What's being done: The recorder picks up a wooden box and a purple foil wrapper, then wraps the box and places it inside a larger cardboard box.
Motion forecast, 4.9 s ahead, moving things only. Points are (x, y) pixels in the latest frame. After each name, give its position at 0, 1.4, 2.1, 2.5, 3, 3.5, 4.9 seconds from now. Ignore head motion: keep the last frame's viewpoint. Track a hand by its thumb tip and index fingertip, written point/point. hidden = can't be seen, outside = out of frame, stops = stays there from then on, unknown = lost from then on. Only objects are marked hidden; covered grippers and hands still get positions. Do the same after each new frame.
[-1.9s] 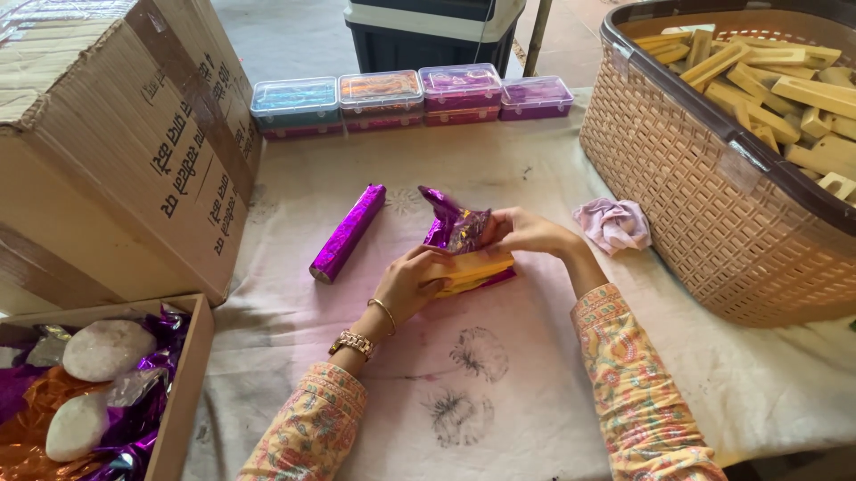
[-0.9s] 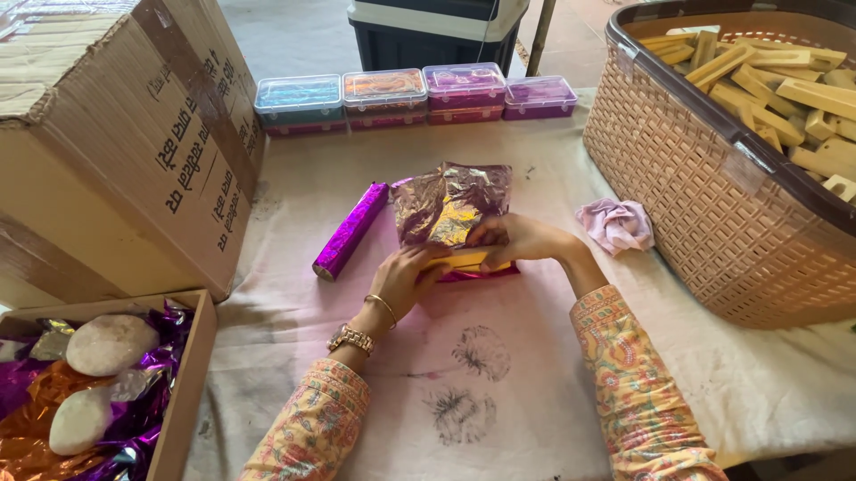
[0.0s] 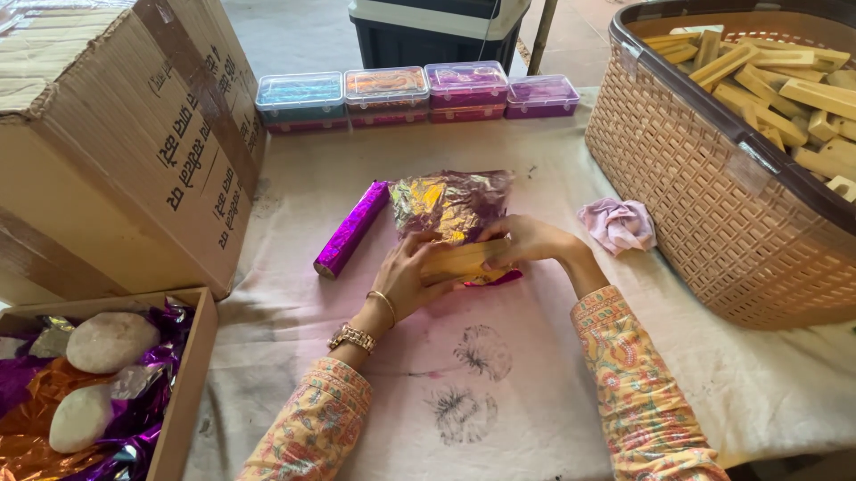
purple foil wrapper: (452, 211) (444, 219) (449, 238) (452, 246) (455, 242) (450, 250) (451, 249)
left hand: (455, 282)/(448, 247) (455, 287)/(455, 274) (441, 261)/(434, 244) (434, 252)/(427, 245) (451, 283)/(445, 257) (448, 277)/(440, 252) (446, 283)/(437, 256)
right hand: (490, 270)/(482, 245) (491, 268)/(482, 246) (485, 267)/(476, 250) (480, 262)/(483, 260) (480, 261)/(487, 265) (480, 278)/(467, 254) (484, 279)/(473, 253)

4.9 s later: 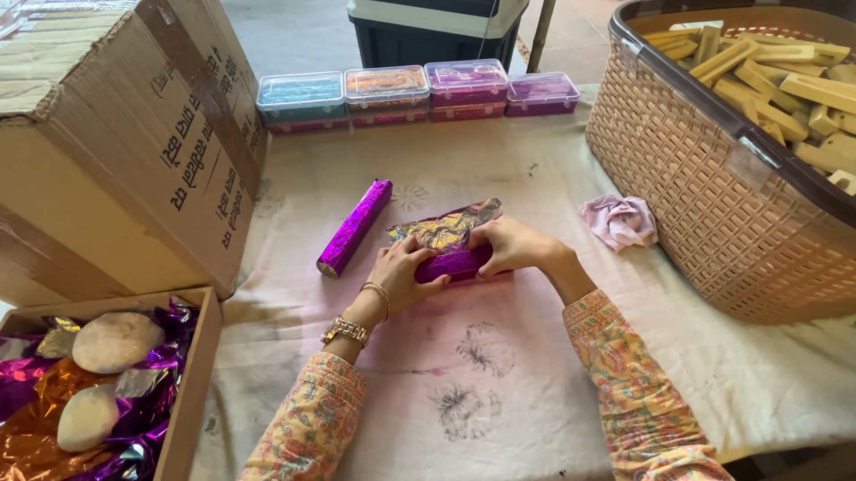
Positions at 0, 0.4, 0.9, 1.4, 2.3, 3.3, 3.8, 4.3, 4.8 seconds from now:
purple foil wrapper: (451, 247) (444, 254) (452, 256) (460, 261) (449, 267) stops
left hand: (446, 281)/(436, 254) (422, 248)/(397, 214) (438, 264)/(427, 248) (440, 265)/(429, 256) (444, 279)/(435, 263) (437, 262)/(434, 260) (431, 263)/(432, 260) (439, 266)/(432, 252) (448, 283)/(431, 257)
right hand: (484, 277)/(473, 251) (482, 279)/(473, 250) (482, 280)/(474, 250) (485, 256)/(481, 229) (468, 270)/(453, 258) (476, 274)/(459, 253) (471, 265)/(459, 252) (466, 263)/(457, 250) (469, 256)/(455, 248)

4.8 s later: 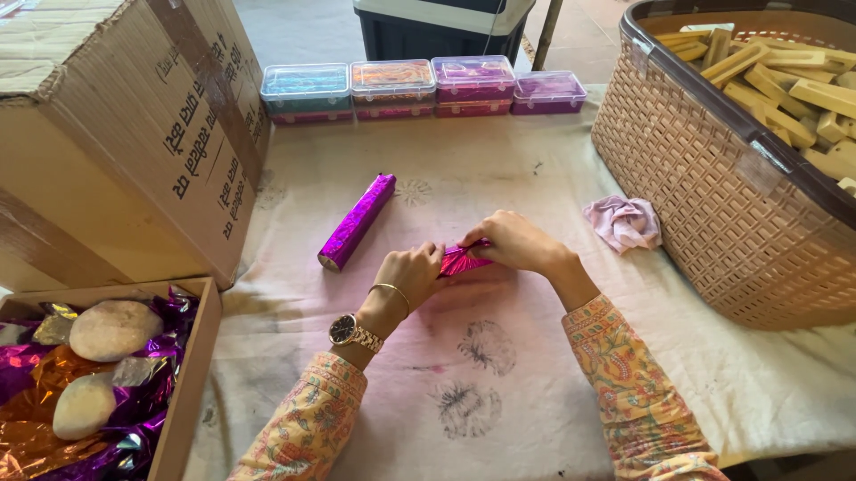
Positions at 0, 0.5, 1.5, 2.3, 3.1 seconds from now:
purple foil wrapper: (457, 259) (453, 252) (395, 219) (384, 217) (386, 213)
left hand: (452, 279)/(435, 252) (447, 272)/(431, 256) (394, 250)/(371, 241) (374, 238)/(361, 230) (394, 221)/(371, 212)
right hand: (475, 253)/(461, 244) (465, 269)/(457, 240) (466, 243)/(458, 215) (468, 243)/(461, 220) (476, 240)/(470, 220)

